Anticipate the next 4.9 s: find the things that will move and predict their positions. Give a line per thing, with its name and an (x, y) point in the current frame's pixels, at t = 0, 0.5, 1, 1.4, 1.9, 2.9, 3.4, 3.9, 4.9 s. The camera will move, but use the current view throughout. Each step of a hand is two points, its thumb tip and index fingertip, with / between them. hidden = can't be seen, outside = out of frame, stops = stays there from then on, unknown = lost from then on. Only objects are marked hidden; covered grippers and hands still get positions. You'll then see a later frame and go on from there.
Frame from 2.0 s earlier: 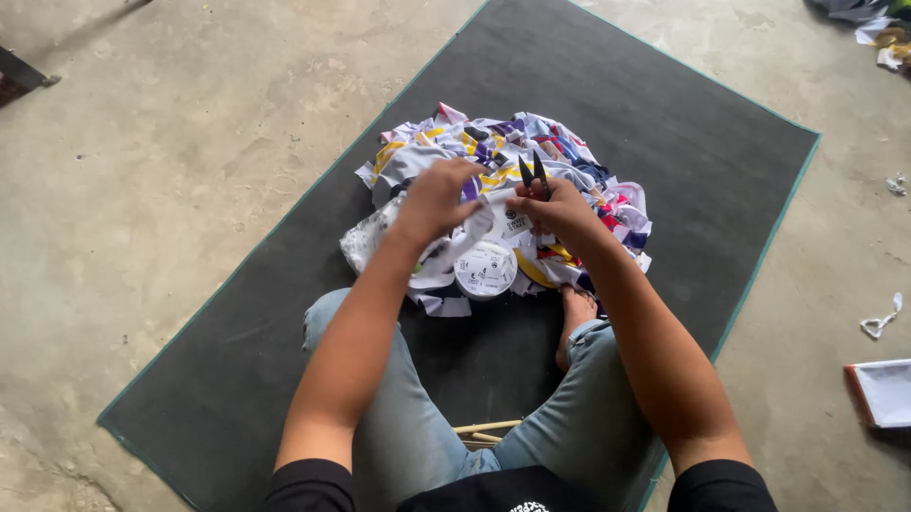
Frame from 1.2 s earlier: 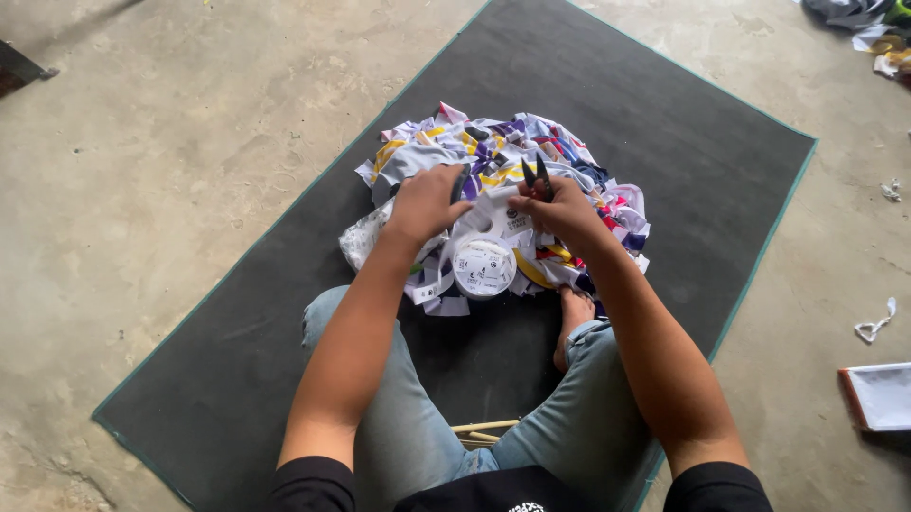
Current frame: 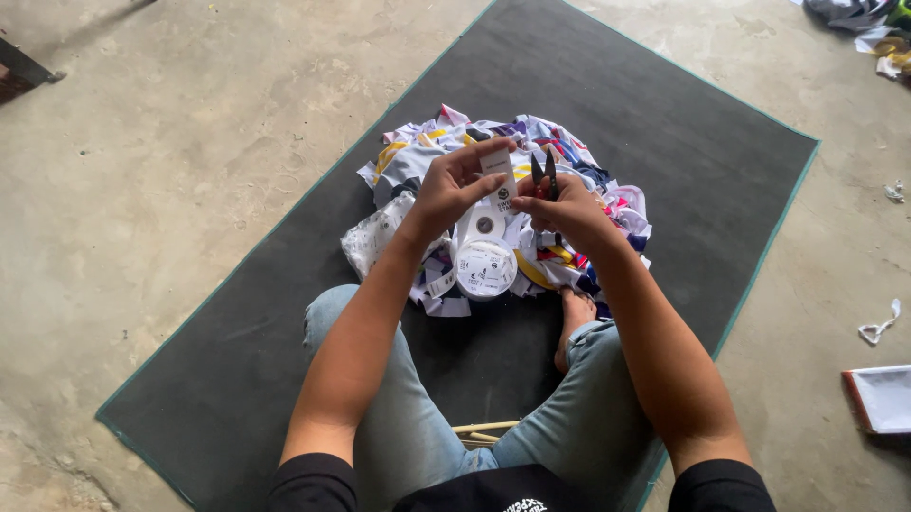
red and green thread snips: (545, 178) (549, 174) (544, 179) (541, 168) (538, 172) (520, 164) (529, 167) (555, 155) (559, 154)
long white printed label ribbon: (498, 174) (507, 177) (493, 181) (486, 176) (495, 177) (481, 185) (488, 187) (497, 186) (485, 169)
left hand: (507, 181)/(510, 135) (513, 196)/(514, 144) (500, 178)/(502, 142) (493, 177)/(494, 137) (513, 189)/(516, 150) (494, 158)/(498, 147) (502, 166)/(505, 150) (508, 183)/(518, 156) (504, 172)/(508, 163)
right hand: (514, 205)/(513, 195) (517, 198)/(519, 188) (512, 202)/(514, 192) (523, 190)/(528, 179) (520, 183)/(520, 169) (517, 186)/(525, 138) (524, 179)/(516, 153) (563, 165)/(559, 130) (554, 162)/(541, 141)

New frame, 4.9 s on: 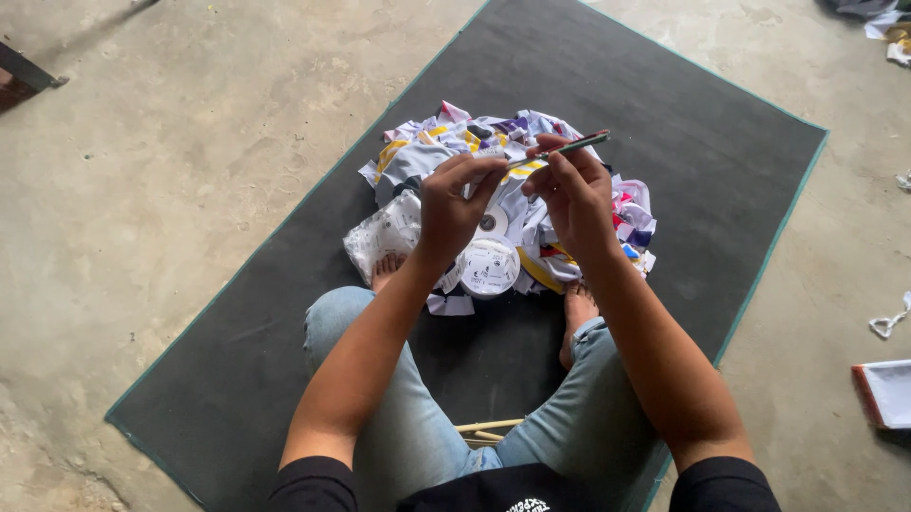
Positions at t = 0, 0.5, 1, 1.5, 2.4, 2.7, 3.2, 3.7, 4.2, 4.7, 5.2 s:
red and green thread snips: (559, 151) (582, 173) (597, 172) (579, 181) (577, 184) stops
long white printed label ribbon: (484, 168) (510, 185) (514, 179) stops
left hand: (504, 171)/(508, 162) (524, 194)/(531, 177) (526, 204)/(521, 145) (522, 201)/(519, 150) stops
right hand: (555, 159)/(542, 138) (566, 160)/(534, 174) (585, 150)/(548, 171) (563, 158)/(521, 174) (554, 161)/(533, 195) (554, 164)/(533, 195) (555, 164)/(532, 192) (549, 165)/(529, 194) (549, 163)/(529, 194) (550, 166)/(530, 197) (540, 163)/(525, 201)

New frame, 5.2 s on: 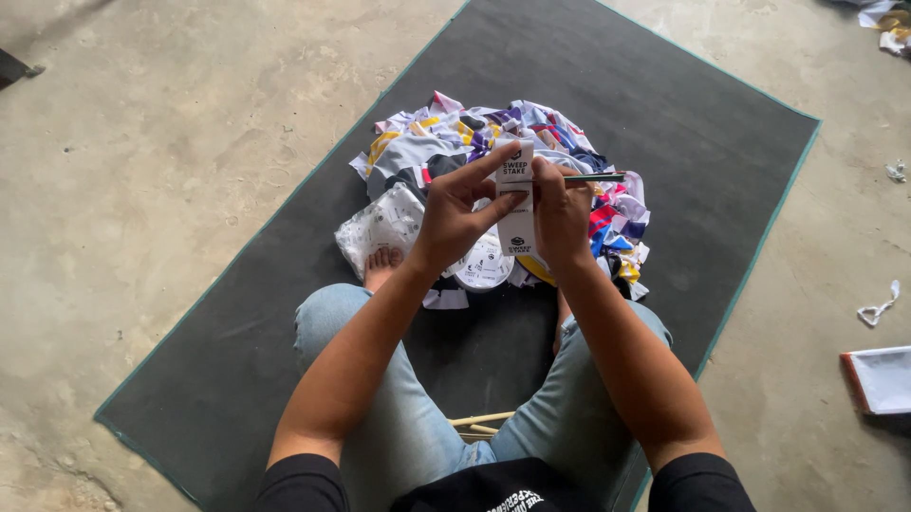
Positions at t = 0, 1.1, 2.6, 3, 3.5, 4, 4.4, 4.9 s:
red and green thread snips: (568, 178) (580, 176) (533, 167) (528, 196) (497, 251) (494, 237) (503, 153) (592, 132)
long white printed label ribbon: (514, 174) (513, 164) (428, 168) (425, 173) (427, 159) (421, 156) (444, 163) (522, 177)
single short white label piece: hidden (514, 217) (486, 169) (509, 224) (478, 263) (466, 256) hidden hidden
left hand: (517, 202)/(511, 142) (518, 200)/(508, 136) (430, 126)/(429, 112) (422, 133)/(434, 142) (443, 129)/(445, 134) (420, 113)/(421, 126) (452, 142)/(454, 147) (506, 246)/(495, 248)
right hand: (536, 156)/(521, 194) (558, 153)/(532, 180) (509, 165)/(486, 165) (510, 201)/(501, 213) (480, 248)/(477, 256) (473, 240)/(459, 245) (473, 182)/(455, 129) (557, 126)/(536, 110)

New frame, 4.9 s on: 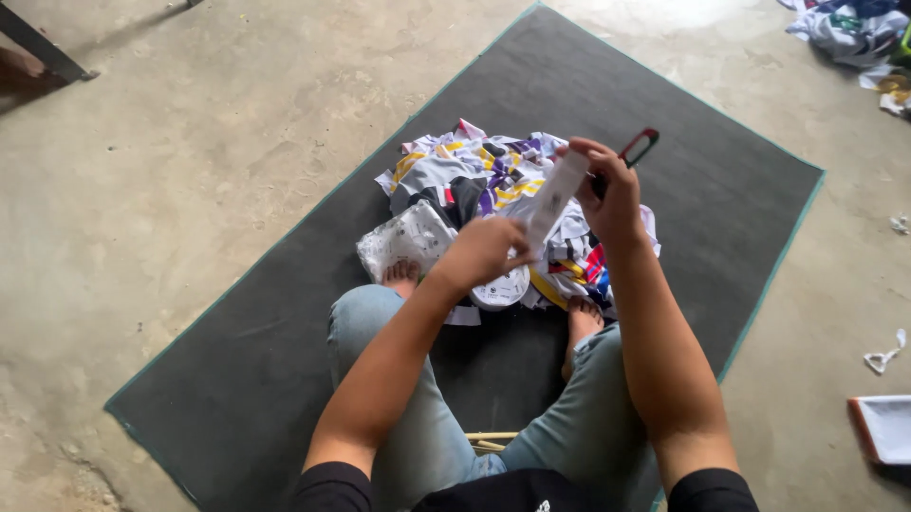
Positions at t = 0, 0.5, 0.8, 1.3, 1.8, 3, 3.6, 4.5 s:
red and green thread snips: (623, 159) (644, 160) (602, 167) (605, 165) (591, 174) (597, 174) (616, 168) (584, 182)
long white printed label ribbon: (555, 196) (574, 202) (554, 208) (558, 218) (559, 220) (551, 211) (566, 206) (529, 177)
left hand: (536, 260)/(525, 261) (514, 249)/(515, 233) (484, 192)/(486, 160) (493, 158)/(508, 161) (518, 217)/(521, 181) (542, 207)/(544, 162) (559, 230)/(574, 192) (518, 141)/(513, 117)
right hand: (592, 152)/(572, 138) (602, 157)/(591, 148) (561, 187)/(548, 164) (570, 186)/(554, 166) (553, 193)/(540, 172) (556, 179)/(551, 165) (576, 174)/(577, 150) (540, 201)/(541, 201)

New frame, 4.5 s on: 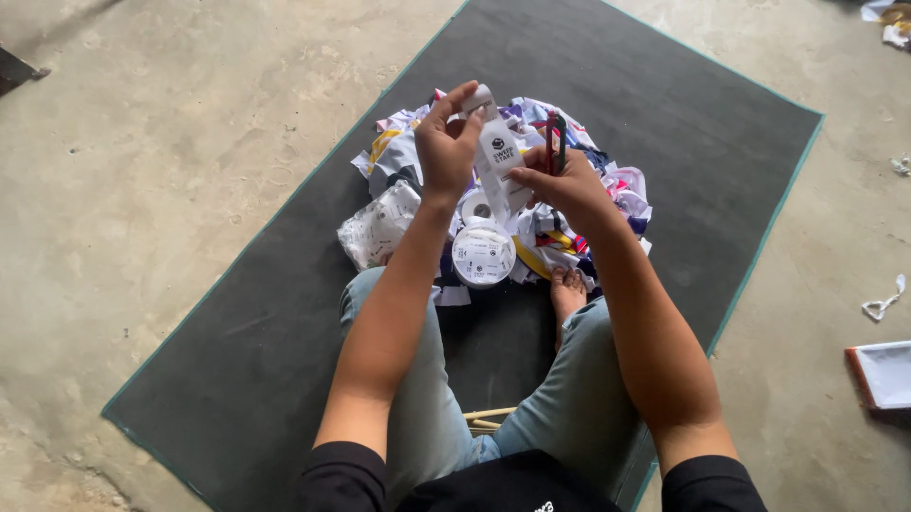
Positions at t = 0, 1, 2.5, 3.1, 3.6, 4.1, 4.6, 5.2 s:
red and green thread snips: (555, 151) (593, 136) (595, 149) (585, 147) (555, 116) (562, 134) (554, 143) (567, 131)
long white printed label ribbon: (497, 149) (508, 172) (520, 192) (515, 196) (500, 185) (505, 193) (505, 187) (494, 159)
left hand: (482, 111)/(475, 84) (514, 153)/(523, 132) (547, 175)/(547, 168) (535, 161)/(537, 160) (511, 142)/(514, 141) (522, 156)/(520, 152) (517, 149)/(521, 144) (499, 132)/(501, 111)
right hand: (509, 175)/(512, 175) (598, 106)/(540, 119) (572, 123)/(531, 143) (568, 125)/(533, 120) (560, 139)/(563, 135) (525, 135)/(525, 137) (528, 146)/(526, 144) (557, 134)/(556, 117)

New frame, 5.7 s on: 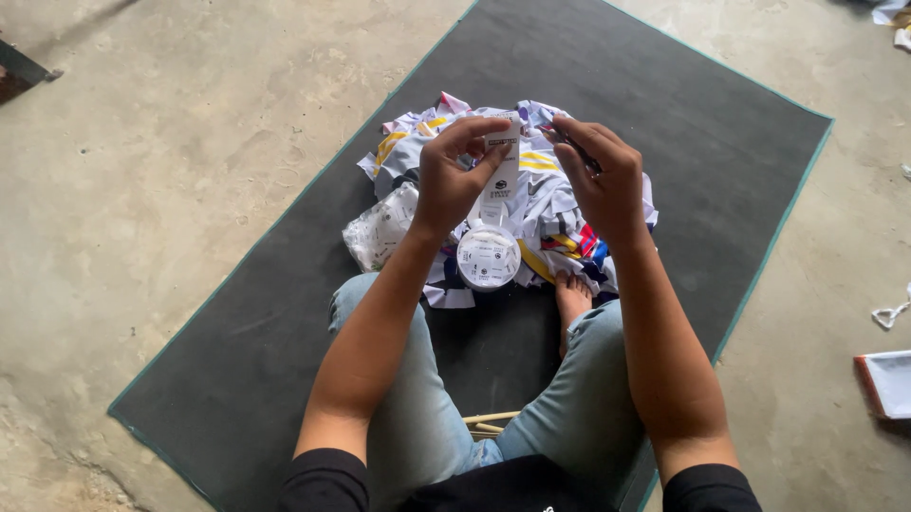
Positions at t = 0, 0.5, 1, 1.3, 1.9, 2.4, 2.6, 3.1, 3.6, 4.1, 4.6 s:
red and green thread snips: (574, 144) (572, 158) (560, 151) (568, 142) (582, 149) (557, 173) (551, 178) hidden hidden hidden hidden
long white printed label ribbon: (501, 164) (519, 171) (518, 183) (511, 176) (515, 177) (512, 184) (520, 189) stops
left hand: (507, 144)/(509, 115) (525, 167)/(528, 116) (529, 174)/(538, 129) (514, 165)/(520, 121) (523, 162)/(530, 118) (521, 180)/(524, 124) (529, 189)/(534, 131) stops
right hand: (557, 139)/(552, 118) (543, 154)/(541, 148) (536, 157)/(541, 167) (554, 151)/(548, 147) (557, 160)/(568, 153) (536, 174)/(553, 180) stops

